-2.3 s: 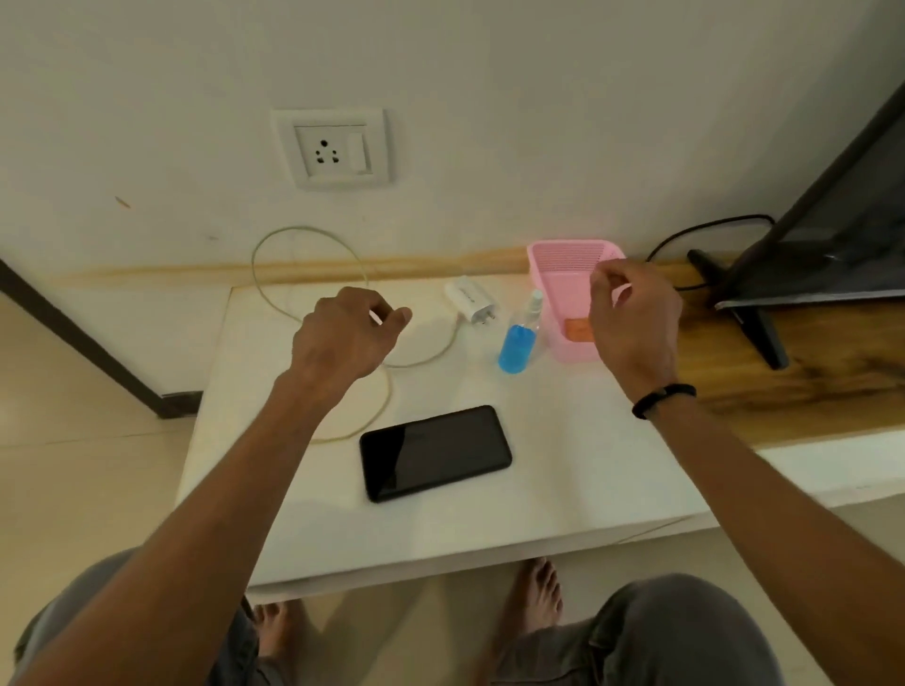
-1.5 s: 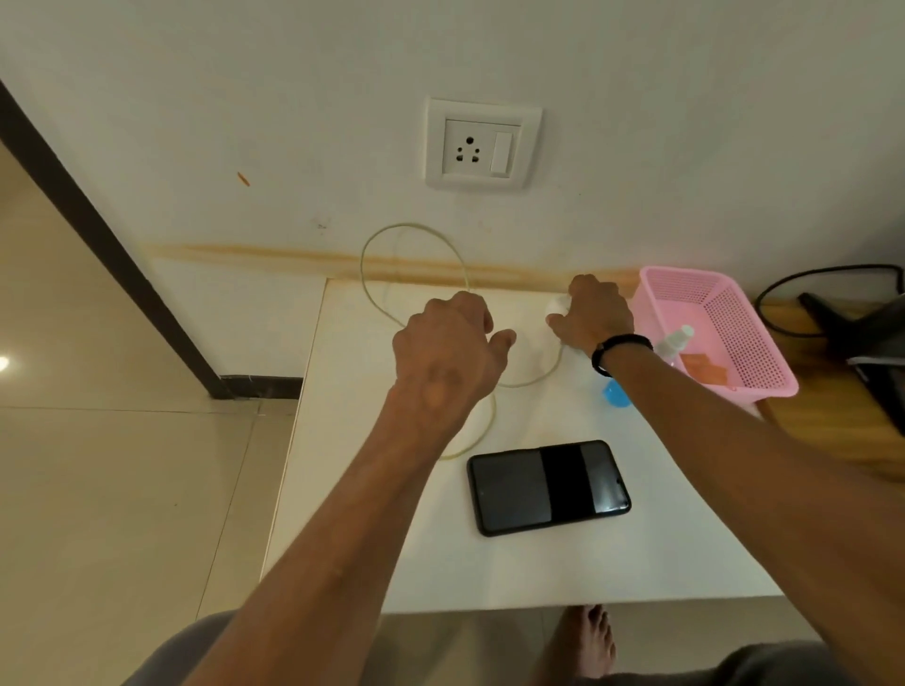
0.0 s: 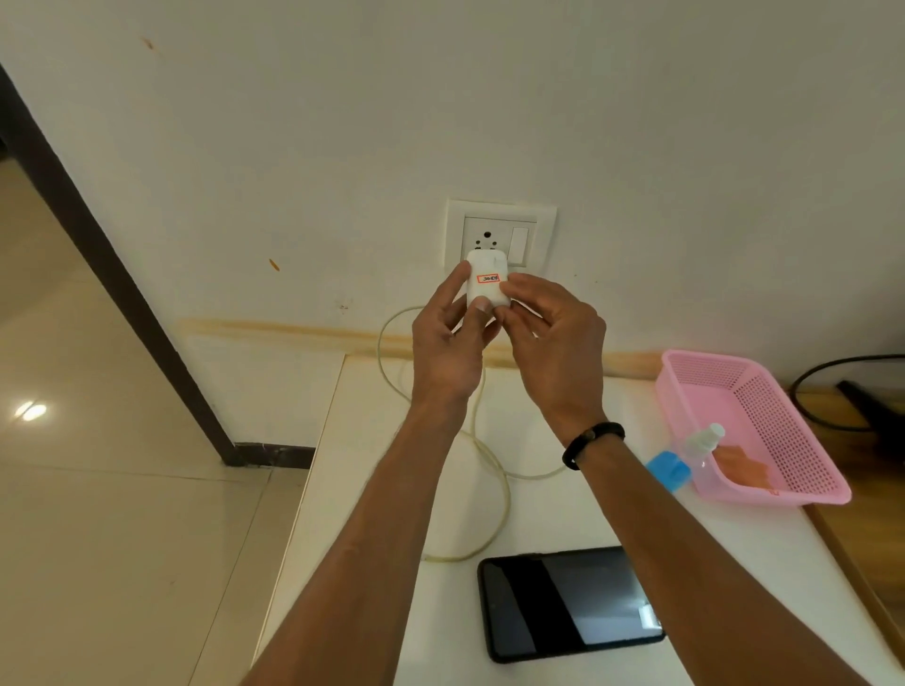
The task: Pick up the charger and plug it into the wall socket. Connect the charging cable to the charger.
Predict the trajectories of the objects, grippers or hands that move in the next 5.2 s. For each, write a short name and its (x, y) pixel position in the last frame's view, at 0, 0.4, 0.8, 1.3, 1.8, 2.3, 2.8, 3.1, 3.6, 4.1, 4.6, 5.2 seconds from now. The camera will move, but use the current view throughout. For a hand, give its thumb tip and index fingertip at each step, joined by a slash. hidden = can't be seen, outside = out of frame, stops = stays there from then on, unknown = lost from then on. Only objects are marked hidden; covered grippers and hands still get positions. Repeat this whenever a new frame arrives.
white charging cable: (478, 441) (478, 441) (478, 441) (478, 441) (471, 443) (451, 425) (480, 437) (475, 438) (472, 437) (477, 441) (498, 424) (490, 435)
left hand: (482, 304)/(467, 267) (480, 279)/(462, 265) (475, 344)/(468, 350) (461, 421)/(451, 410) (448, 371)/(436, 366) (442, 309)/(466, 270) (445, 317)/(463, 269) (447, 314)/(460, 270) (450, 321)/(465, 271) (457, 395)/(468, 360) (469, 426)/(464, 433) (499, 459)/(492, 468)
right hand: (507, 309)/(514, 283) (503, 284)/(514, 269) (557, 369)/(562, 358) (569, 440)/(586, 418) (428, 551)/(422, 538) (476, 427)/(466, 425) (501, 323)/(499, 318) (507, 319)/(505, 314) (502, 312)/(498, 305) (480, 325)/(497, 325) (494, 456)/(497, 467) (511, 448)/(513, 424)

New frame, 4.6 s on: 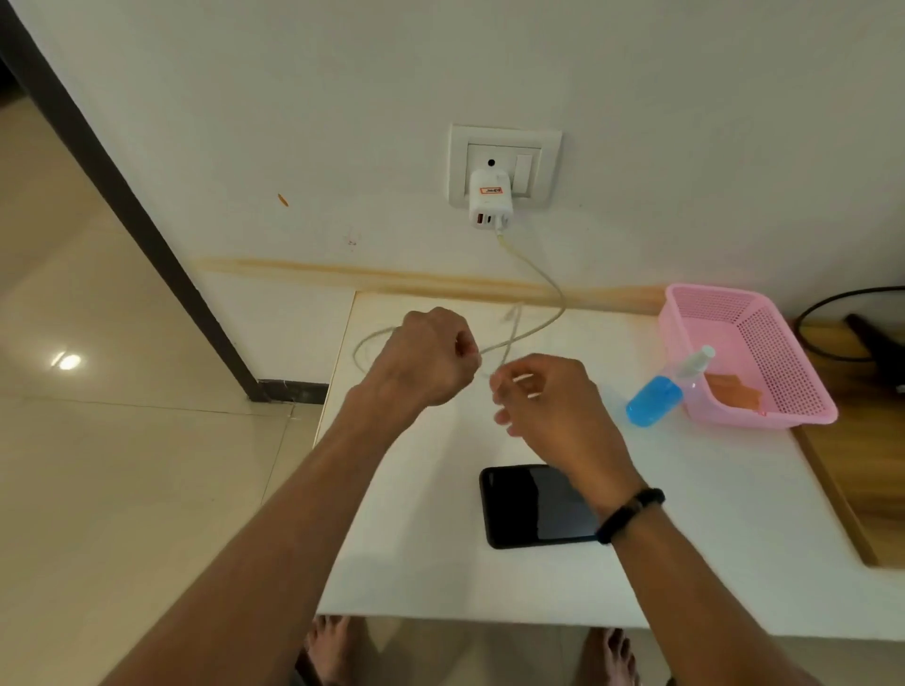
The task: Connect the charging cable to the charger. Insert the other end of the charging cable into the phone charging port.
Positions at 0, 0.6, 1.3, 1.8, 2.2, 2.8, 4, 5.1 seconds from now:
white charging cable: (498, 345) (487, 356) (471, 356) (480, 404) (488, 416) (396, 382) (417, 386) (422, 397)
black smartphone: (549, 505) (549, 505) (549, 505) (549, 505) (549, 505) (549, 505) (779, 332) (774, 339)
left hand: (472, 350)/(468, 357) (498, 376)/(492, 385) (395, 269)/(408, 283) (433, 245)/(494, 285) (481, 244)/(555, 306) (536, 327)/(547, 328) (637, 356)/(638, 348) (655, 367)/(649, 352)
right hand: (494, 375)/(497, 385) (510, 369)/(514, 349) (507, 409)/(516, 413) (527, 438)/(528, 394) (495, 452)/(479, 435) (535, 489)/(535, 420) (804, 289)/(750, 292) (762, 304)/(747, 305)

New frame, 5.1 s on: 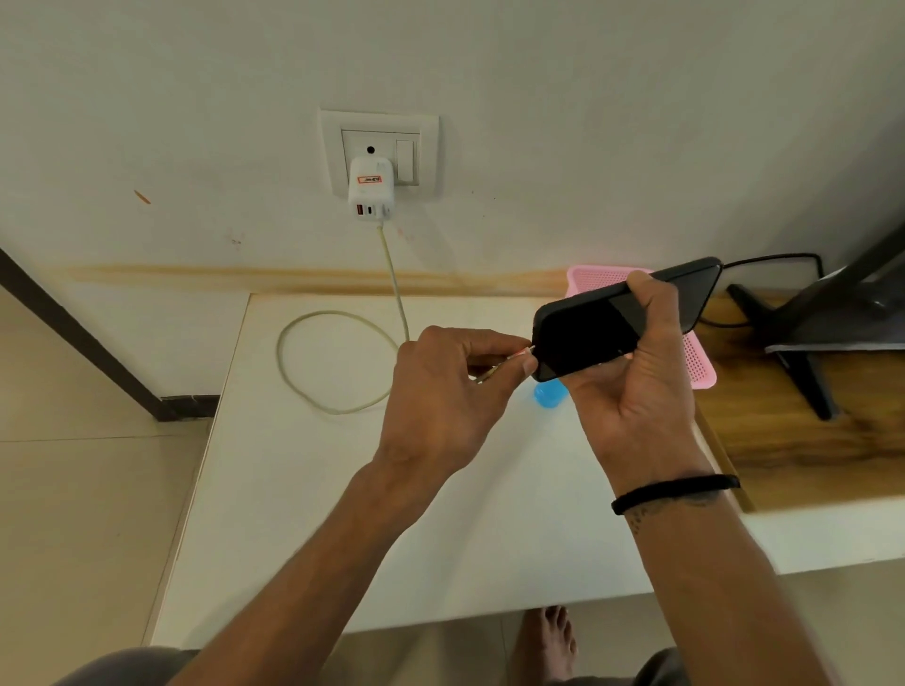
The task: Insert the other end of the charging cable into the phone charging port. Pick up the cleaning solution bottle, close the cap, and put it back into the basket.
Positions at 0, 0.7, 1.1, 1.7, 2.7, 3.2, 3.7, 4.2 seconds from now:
white charging cable: (318, 403) (336, 407) stops
black smartphone: (622, 318) (567, 316) (475, 387) (457, 440) (483, 455) stops
spray bottle of blue cleaner: (552, 392) (552, 392) (552, 392) (552, 392) (552, 392) (552, 392) (636, 325) (656, 341)
left hand: (530, 353)/(527, 338) (501, 315)/(494, 333) (428, 308)/(449, 355) (456, 373)/(442, 430) (482, 375)/(459, 383) (580, 352)/(563, 314) (491, 335)/(526, 293) (492, 355)/(472, 325)
right hand: (622, 283)/(616, 285) (549, 287)/(555, 292) (446, 363)/(463, 360) (423, 422)/(475, 404) (497, 413)/(529, 428) (555, 383)/(599, 363) (601, 306)/(620, 306) (628, 310)/(645, 323)

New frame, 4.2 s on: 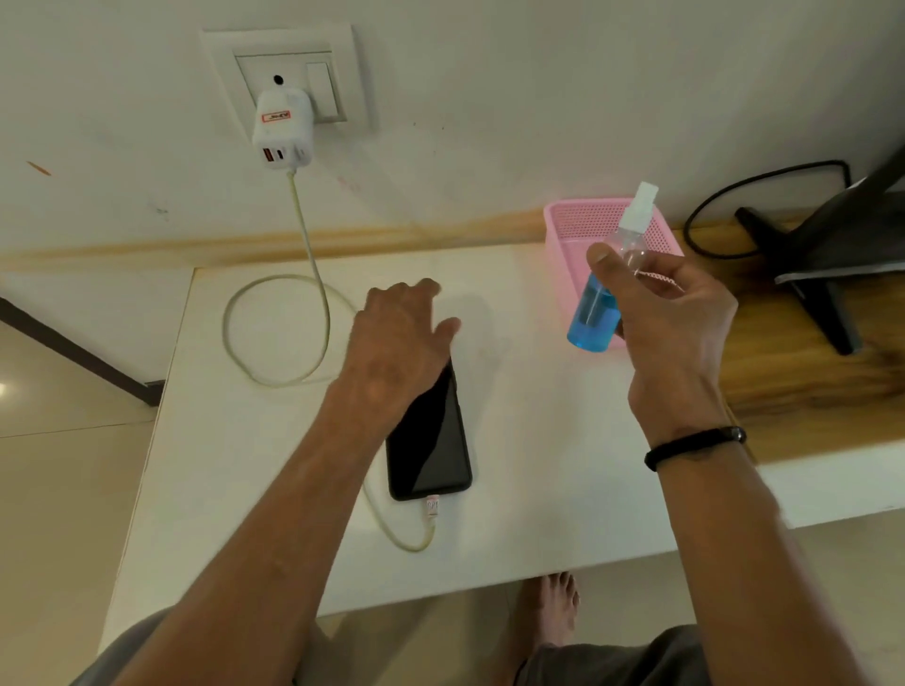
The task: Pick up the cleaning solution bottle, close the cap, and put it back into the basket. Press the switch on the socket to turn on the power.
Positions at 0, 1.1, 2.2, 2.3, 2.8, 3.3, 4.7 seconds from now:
spray bottle of blue cleaner: (608, 280) (530, 325) (499, 342) (498, 335) (534, 309) (580, 257) (581, 227)
small clear bottle cap: hidden (475, 251) (506, 261) (516, 253) (577, 234) (648, 204) (599, 181)
left hand: (450, 313)/(429, 281) (472, 224)/(465, 239) (456, 202)/(509, 234) (468, 210)/(493, 225) (534, 285)/(532, 302) (553, 293)/(529, 264) (605, 341)/(598, 312)
right hand: (596, 246)/(622, 261) (525, 295)/(533, 291) (474, 316)/(535, 210) (476, 306)/(522, 215) (529, 272)/(593, 200) (579, 232)/(663, 182) (597, 233)/(644, 195)

